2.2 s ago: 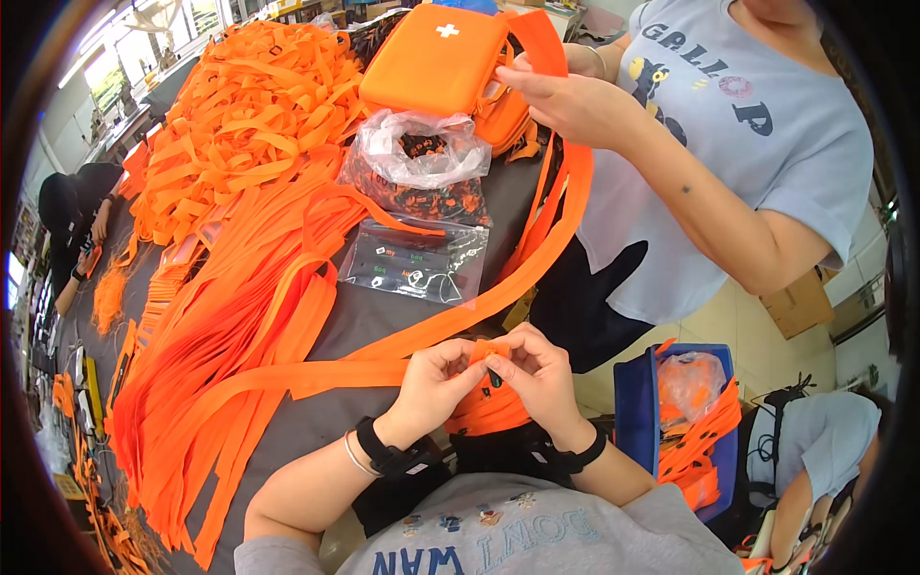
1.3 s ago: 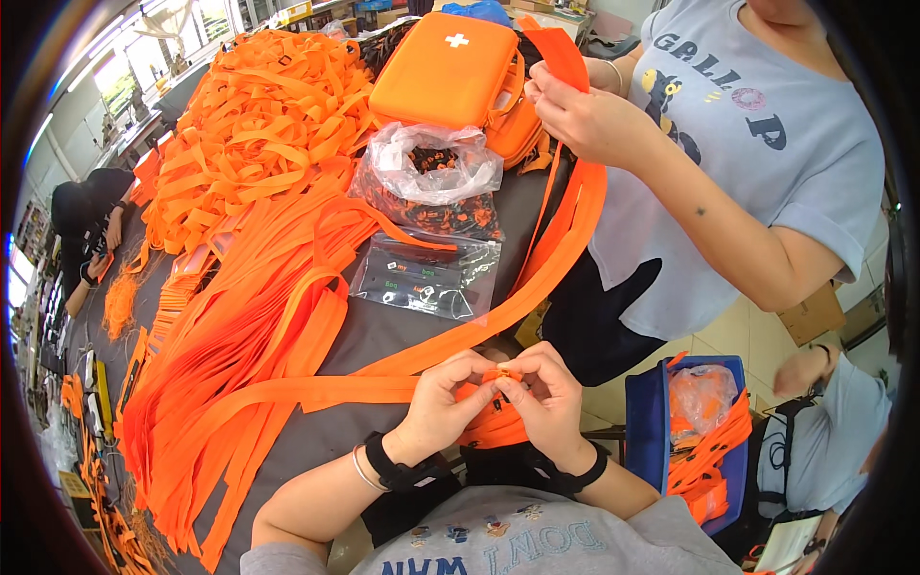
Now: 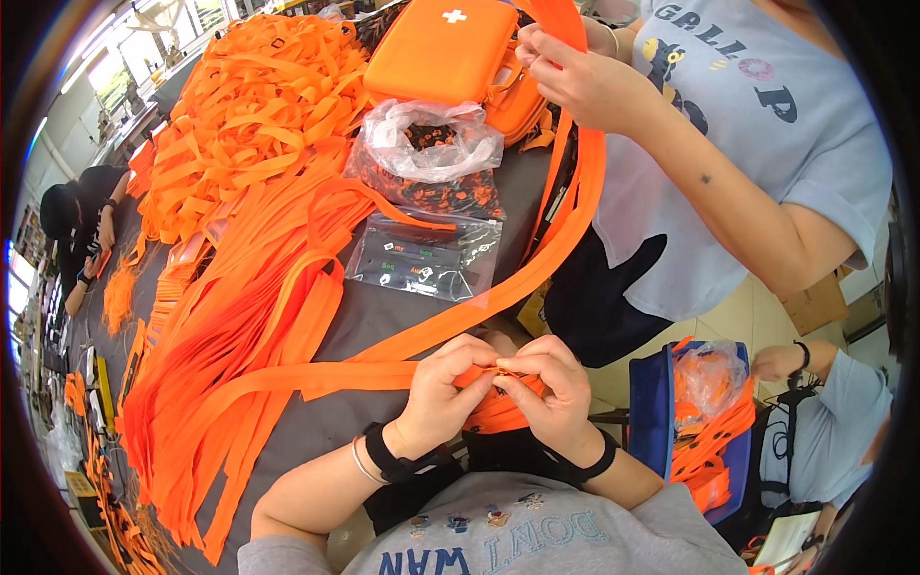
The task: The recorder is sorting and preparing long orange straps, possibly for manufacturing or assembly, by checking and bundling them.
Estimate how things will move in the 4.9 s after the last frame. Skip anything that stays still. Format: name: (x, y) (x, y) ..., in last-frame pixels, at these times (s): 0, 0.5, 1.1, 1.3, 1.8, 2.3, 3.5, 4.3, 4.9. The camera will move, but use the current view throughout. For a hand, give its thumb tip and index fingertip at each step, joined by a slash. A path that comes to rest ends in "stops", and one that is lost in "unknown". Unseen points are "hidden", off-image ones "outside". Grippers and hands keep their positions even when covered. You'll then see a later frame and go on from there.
long orange zipper tape: (342, 375) (342, 375) (341, 376) (340, 376) (343, 375) (340, 375) (562, 369) (431, 299) (422, 351)
zipper slider with black pull: (502, 371) (506, 372) (507, 373) (506, 371) (507, 388) (505, 376) (633, 374) hidden hidden
left hand: (491, 374)/(501, 362) (493, 379)/(501, 367) (494, 382)/(500, 372) (495, 379)/(500, 370) (494, 375)/(496, 372) (490, 366)/(492, 349) (453, 378)/(455, 378) (343, 266)/(355, 254) (427, 317)/(434, 302)
right hand: (499, 380)/(505, 362) (505, 378)/(511, 364) (503, 382)/(506, 369) (503, 381)/(506, 367) (505, 374)/(502, 364) (502, 363)/(499, 351) (821, 373)/(815, 364) (550, 343)/(546, 352) (432, 147)/(433, 144)

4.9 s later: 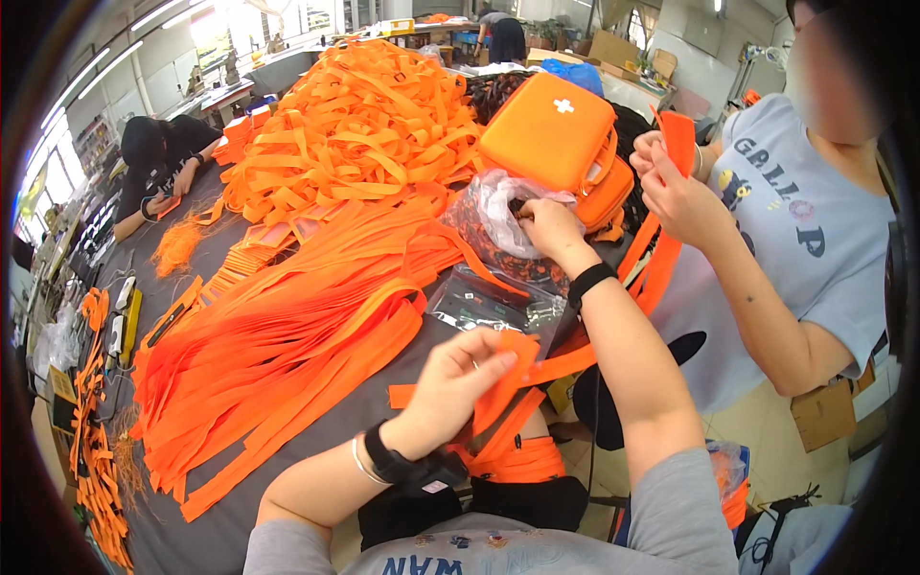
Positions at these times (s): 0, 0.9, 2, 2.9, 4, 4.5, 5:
long orange zipper tape: (497, 385) (483, 386) (494, 399) (499, 395) (525, 410) (528, 402) (525, 414)
zipper slider with black pull: hidden (541, 294) (515, 383) (569, 368) (566, 370) (572, 364) (549, 383)
left hand: (510, 359)/(517, 349) (491, 339)/(498, 334) (512, 362)/(513, 363) (504, 365)/(516, 358) (526, 394)/(531, 388) (531, 382)/(536, 378) (532, 392)/(533, 388)
right hand: (524, 219)/(524, 217) (553, 292)/(543, 275) (525, 379)/(525, 355) (558, 381)/(566, 369) (557, 382)/(563, 378) (560, 376)/(565, 366) (546, 391)/(546, 377)

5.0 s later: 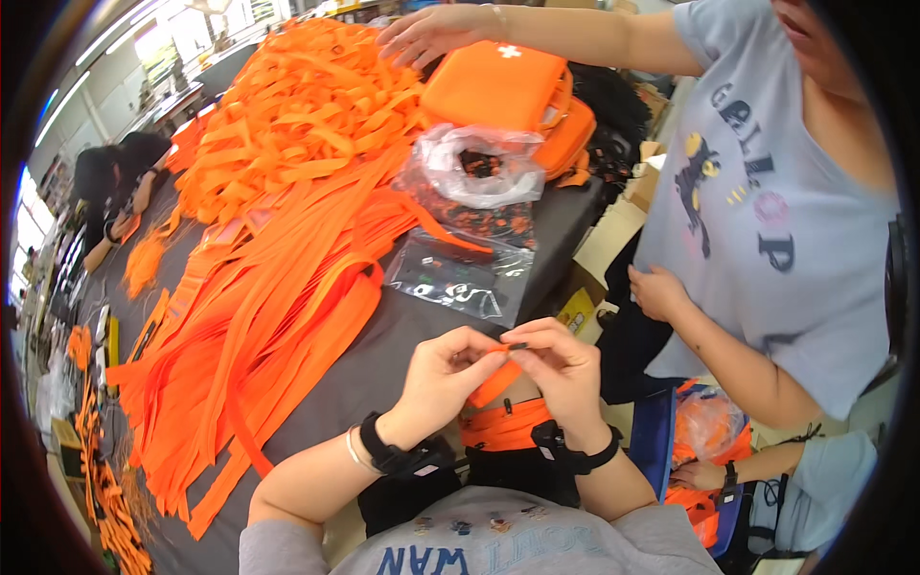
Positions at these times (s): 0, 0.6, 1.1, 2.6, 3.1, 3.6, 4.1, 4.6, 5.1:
long orange zipper tape: (494, 382) (490, 381) (495, 386) (484, 365) (486, 374) (491, 376) (497, 363) stops
zipper slider with black pull: (516, 346) (497, 342) (499, 337) (487, 319) (495, 327) (504, 334) (523, 357) (516, 373) (507, 362)
left hand: (499, 357)/(500, 354) (473, 355)/(475, 333) (493, 363)/(495, 350) (485, 338)/(484, 329) (486, 351)/(490, 338) (491, 357)/(497, 343) (504, 372)/(511, 340) (501, 369)/(507, 363) (499, 371)/(505, 360)
right hand: (513, 355)/(511, 341) (504, 357)/(505, 346) (504, 343)/(511, 349) (499, 351)/(498, 342) (507, 360)/(506, 359) (509, 356)/(507, 360) (512, 366)/(517, 363) (511, 374)/(521, 357) (507, 373)/(511, 352)

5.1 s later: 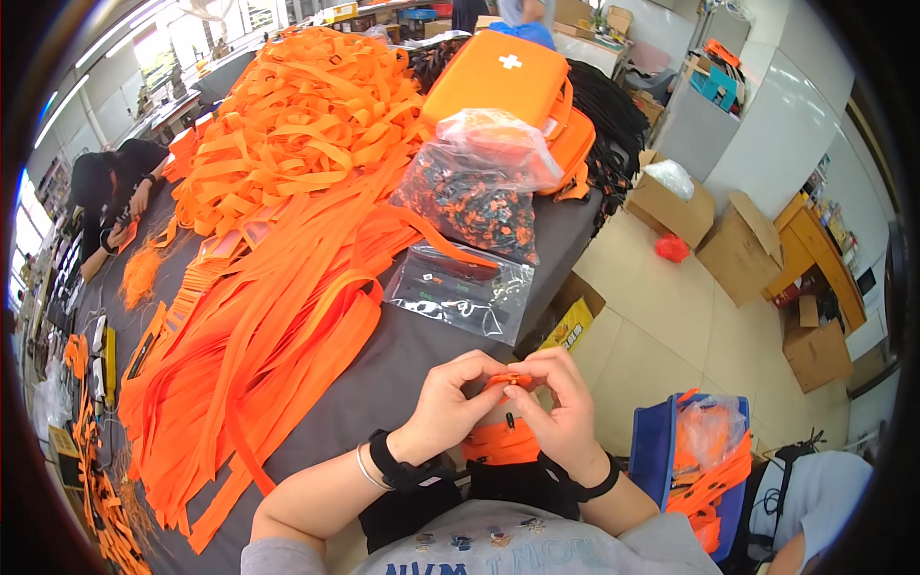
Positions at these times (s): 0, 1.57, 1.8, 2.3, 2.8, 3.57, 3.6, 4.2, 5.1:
long orange zipper tape: (506, 382) (501, 404) (498, 400) (503, 394) (518, 391) (520, 383) (520, 382) (517, 376) (496, 402)
zipper slider with black pull: (512, 379) (515, 403) (511, 399) (510, 390) (514, 395) (518, 402) (518, 401) (520, 397) (506, 385)
right hand: (512, 390)/(516, 370) (511, 409)/(515, 391) (508, 407)/(512, 390) (509, 401)/(515, 383) (515, 399)/(522, 382) (519, 387)/(528, 383) (520, 385)/(528, 381) (517, 384)/(519, 371) (528, 365)/(522, 363)

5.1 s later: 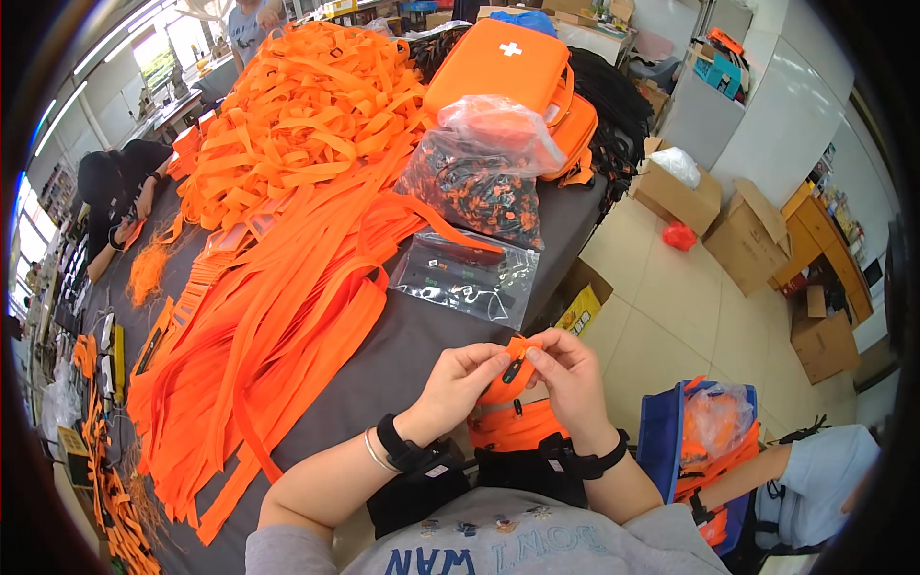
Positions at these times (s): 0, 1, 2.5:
long orange zipper tape: (502, 387) (506, 385) (640, 377)
zipper slider with black pull: (512, 369) (527, 374) (578, 400)
left hand: (505, 363)/(518, 356) (513, 361)/(516, 368) (536, 416)/(519, 409)
right hand: (533, 350)/(527, 348) (529, 356)/(527, 358) (792, 335)/(786, 326)

